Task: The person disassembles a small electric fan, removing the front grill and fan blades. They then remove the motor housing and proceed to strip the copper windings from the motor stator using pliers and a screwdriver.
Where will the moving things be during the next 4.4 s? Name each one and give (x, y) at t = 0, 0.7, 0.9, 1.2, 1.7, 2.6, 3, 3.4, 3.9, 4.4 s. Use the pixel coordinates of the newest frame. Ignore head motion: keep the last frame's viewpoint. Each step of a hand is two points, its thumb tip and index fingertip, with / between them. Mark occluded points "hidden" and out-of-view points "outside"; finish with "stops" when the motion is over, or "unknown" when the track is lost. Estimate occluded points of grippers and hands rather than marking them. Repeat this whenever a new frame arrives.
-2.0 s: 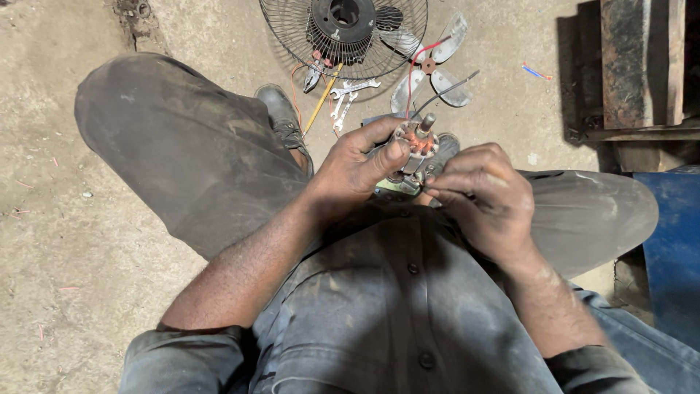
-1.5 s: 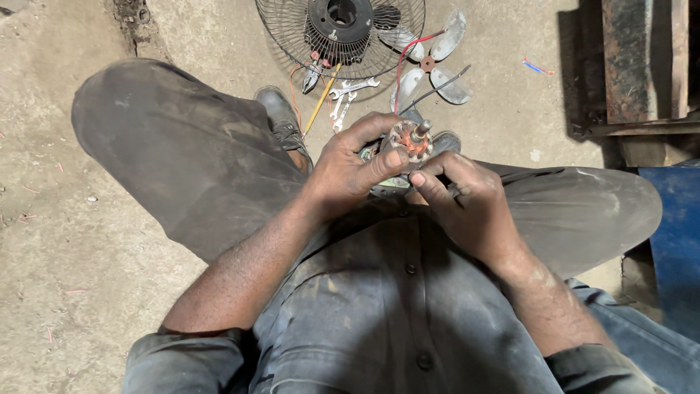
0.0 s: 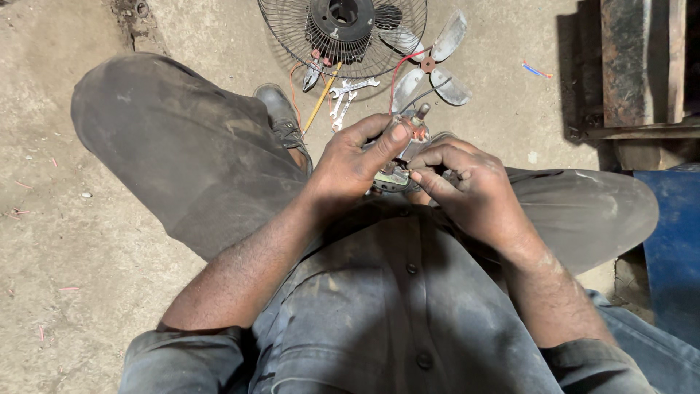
fan motor rotor with end cap and wires: (402, 153) (406, 159) (399, 158) (391, 154) (386, 151) (389, 152) (392, 146) (401, 146) (404, 146) (408, 148)
left hand: (402, 130)/(415, 133) (404, 150)/(415, 141) (390, 132)/(409, 137) (378, 120)/(406, 132) (371, 122)/(396, 131) (379, 135)/(395, 128) (394, 149)/(395, 120) (403, 148)/(400, 120) (405, 149)/(405, 123) (409, 164)/(411, 125)
right hand: (414, 178)/(419, 166) (421, 185)/(423, 182) (423, 177)/(421, 187) (426, 182)/(411, 179) (414, 187)/(405, 174) (411, 167)/(422, 163) (419, 163)/(409, 163) (413, 169)/(409, 163) (414, 173)/(413, 165) (424, 165)/(428, 173)

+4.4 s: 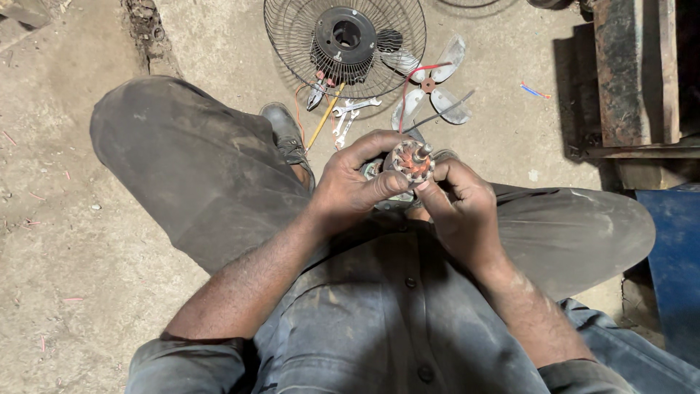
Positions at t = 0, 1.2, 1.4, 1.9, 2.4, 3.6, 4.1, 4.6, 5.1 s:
fan motor rotor with end cap and wires: (408, 166) (406, 165) (404, 165) (391, 160) (394, 163) (398, 168) (400, 172) (397, 171) (405, 174)
left hand: (408, 182)/(411, 144) (403, 158)/(412, 146) (401, 157)/(409, 143) (376, 129)/(402, 138) (387, 145)/(403, 141) (389, 145)/(406, 149) (408, 179)/(402, 151) (395, 159)/(402, 152) (414, 188)/(403, 147)
right hand: (424, 183)/(427, 190) (424, 175)/(431, 189) (423, 173)/(424, 205) (419, 188)/(425, 173) (415, 186)/(419, 185) (421, 201)/(418, 180) (414, 185)/(416, 205) (415, 196)/(414, 185) (415, 176)/(419, 198)

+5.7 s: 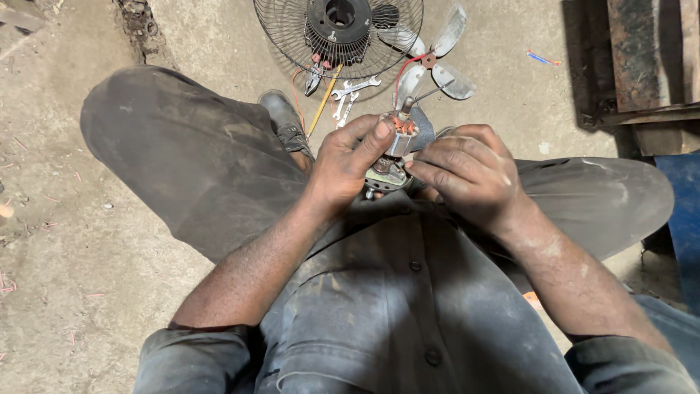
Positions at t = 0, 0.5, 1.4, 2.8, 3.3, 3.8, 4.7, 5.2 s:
fan motor rotor with end cap and wires: (395, 149) (401, 149) (407, 152) (549, 102) (565, 111) (571, 120) (580, 104) (566, 109)
left hand: (386, 125)/(403, 130) (398, 140)/(406, 127) (406, 171)/(405, 125) (557, 129)/(550, 70) (553, 150)/(570, 86) (561, 156)/(581, 96) (598, 65)/(619, 46) (574, 76)/(585, 64)
right hand: (421, 177)/(413, 166) (411, 176)/(421, 167) (422, 171)/(424, 170) (574, 110)/(578, 76) (597, 100)/(610, 81) (592, 102)/(601, 85) (594, 87)/(587, 77) (589, 92)/(585, 87)

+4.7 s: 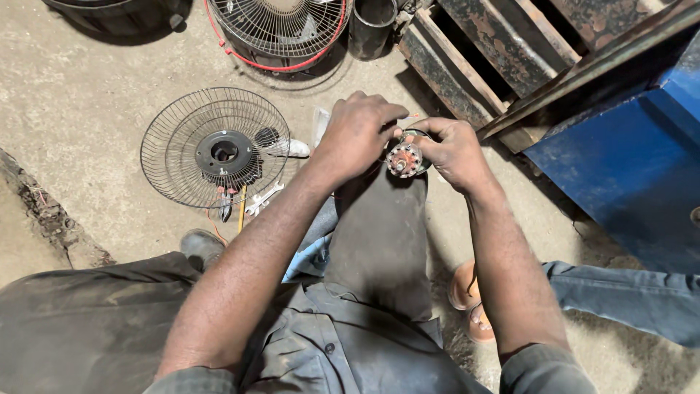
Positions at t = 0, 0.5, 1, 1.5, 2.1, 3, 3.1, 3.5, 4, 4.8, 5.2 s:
fan motor rotor with end cap and wires: (407, 156) (398, 164) (399, 166) (396, 170) (395, 173) (398, 165) stops
left hand: (397, 130)/(403, 113) (388, 141)/(390, 132) (390, 150)/(394, 132) (391, 145)/(391, 151) (385, 143)/(386, 144) (386, 149)/(384, 134) (391, 146)/(384, 133) (391, 149)/(386, 143) (390, 146)/(392, 142) (392, 152)/(392, 141) (398, 147)/(393, 139)
right hand: (409, 142)/(404, 136) (406, 147)/(405, 143) (408, 149)/(406, 142) (404, 151)/(405, 141) (401, 154)/(406, 141) (405, 146)/(406, 138) stops

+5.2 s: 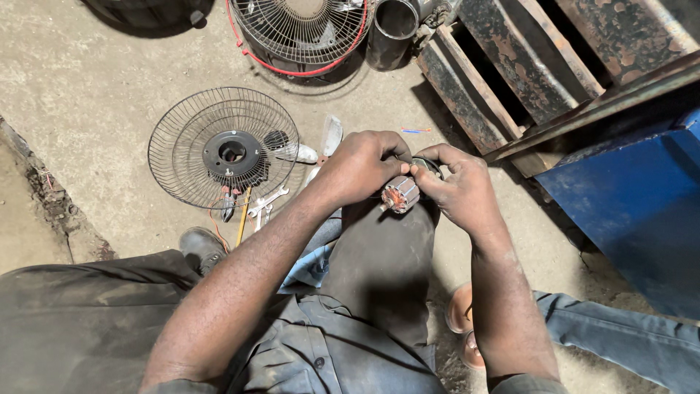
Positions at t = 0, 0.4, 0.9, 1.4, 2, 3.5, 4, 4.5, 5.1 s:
fan motor rotor with end cap and wires: (406, 188) (409, 187) (407, 187) (405, 190) (417, 191) (457, 199) (436, 199) (433, 198) (427, 198)
left hand: (406, 170)/(402, 160) (408, 163)/(403, 154) (398, 156)/(389, 157) (386, 150)/(377, 155) (303, 171)/(298, 182) (296, 203)/(299, 206) (411, 162)/(420, 137) (410, 193)/(413, 179) (413, 167)/(408, 159)
right hand: (416, 170)/(417, 159) (417, 169)/(420, 158) (414, 169)/(416, 158) (414, 172)/(420, 160) (430, 172)/(428, 166) (466, 168)/(449, 165) (453, 169)/(437, 167) (450, 169)/(434, 168) (445, 169)/(429, 169)

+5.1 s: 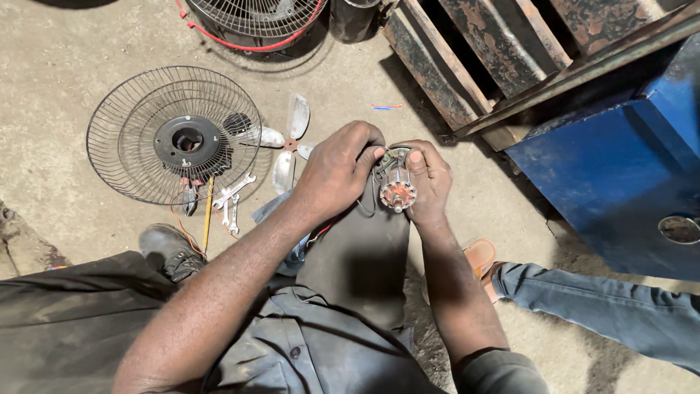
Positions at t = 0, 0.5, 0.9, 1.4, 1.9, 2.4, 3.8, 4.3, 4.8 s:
fan motor rotor with end cap and wires: (397, 182) (393, 186) (387, 190) (378, 192) (374, 195) (377, 195) (396, 174) (397, 175) (386, 181)
left hand: (381, 151)/(375, 142) (384, 146)/(378, 137) (374, 156)/(368, 149) (372, 167)/(371, 156) (369, 174)/(369, 166) (371, 165)/(379, 156) (350, 138)/(345, 121) (377, 201)/(394, 161) (388, 207)/(376, 167)
right hand: (414, 151)/(398, 150) (397, 166)/(392, 150) (392, 170)/(389, 152) (386, 175)/(385, 153) (383, 179)/(385, 156) (383, 178)/(387, 157) (414, 144)/(391, 142) (416, 143)/(395, 138) (408, 158)/(390, 147)

